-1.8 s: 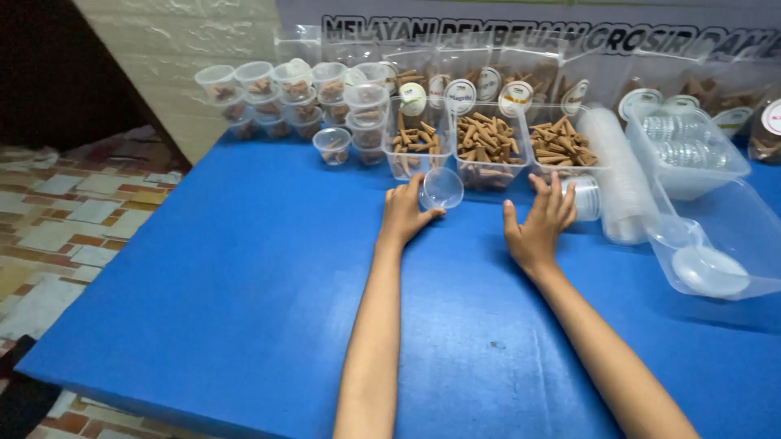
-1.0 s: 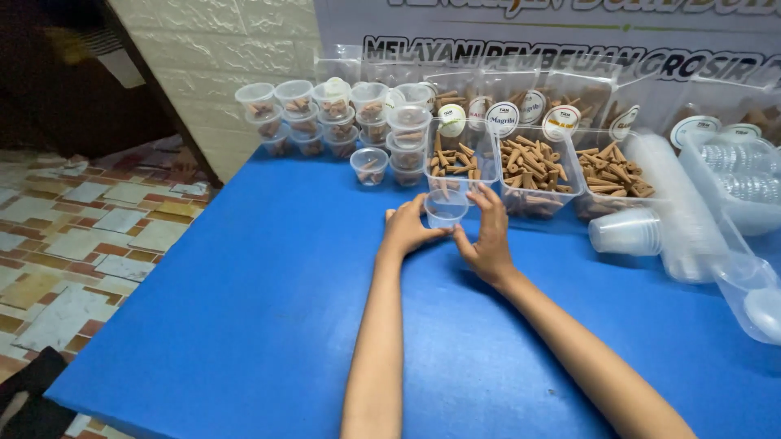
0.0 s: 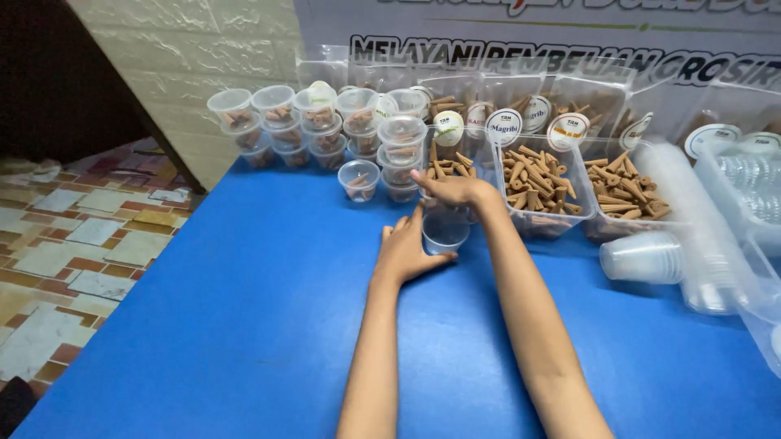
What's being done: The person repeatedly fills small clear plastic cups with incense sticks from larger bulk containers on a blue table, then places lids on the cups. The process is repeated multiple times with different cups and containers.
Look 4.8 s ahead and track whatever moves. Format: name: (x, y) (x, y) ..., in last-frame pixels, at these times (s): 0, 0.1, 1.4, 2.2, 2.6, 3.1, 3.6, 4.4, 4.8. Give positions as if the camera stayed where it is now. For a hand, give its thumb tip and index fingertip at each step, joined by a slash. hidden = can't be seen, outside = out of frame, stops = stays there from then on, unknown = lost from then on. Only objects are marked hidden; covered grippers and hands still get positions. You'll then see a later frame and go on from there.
brown incense cone: hidden hidden hidden hidden hidden (435, 195) (449, 233) (446, 236) hidden
right hand: (407, 171)/(430, 203) (412, 171)/(435, 199) (432, 218)/(432, 219) (407, 182)/(427, 197) (418, 189)/(430, 204) (440, 193)/(435, 190) (453, 239)/(457, 224) (413, 182)/(437, 209) (438, 182)/(428, 176)

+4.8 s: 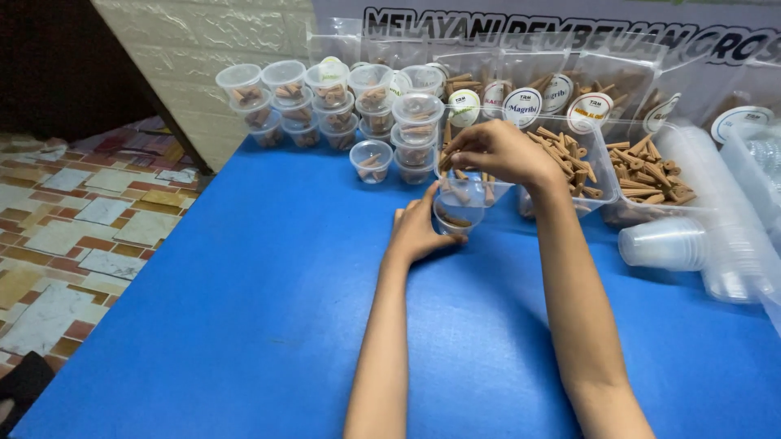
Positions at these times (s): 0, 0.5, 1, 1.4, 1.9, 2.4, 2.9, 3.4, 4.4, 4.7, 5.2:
small clear plastic cup: (458, 212) (451, 218) (457, 212) (457, 212) (466, 224) (566, 244) (575, 245) (578, 248) (507, 230) (513, 235) (513, 235)
clear round plastic lid: hidden hidden hidden hidden hidden hidden hidden hidden (527, 192) (531, 219) (512, 204)
brown incense cone: (447, 161) (454, 219) (453, 215) (453, 215) hidden hidden hidden hidden hidden hidden hidden
brown incense cone: hidden hidden hidden hidden (470, 181) (555, 244) hidden hidden hidden hidden hidden
left hand: (468, 242)/(438, 179) (466, 244)/(435, 181) (465, 242)/(437, 179) (466, 242)/(436, 179) (468, 252)/(449, 203) (564, 272)/(536, 227) (561, 268)/(537, 231) (562, 271)/(542, 234) (497, 247)/(472, 205) (484, 184)/(484, 171) (515, 181)/(522, 176)
right hand: (449, 166)/(439, 159) (447, 216)/(451, 201) (456, 159)/(466, 175) (442, 163)/(461, 191) (474, 181)/(479, 188) (560, 245)/(572, 250) outside (761, 293)/(755, 264) (539, 213)/(543, 214) (530, 220)/(541, 214) (527, 177)/(524, 171)

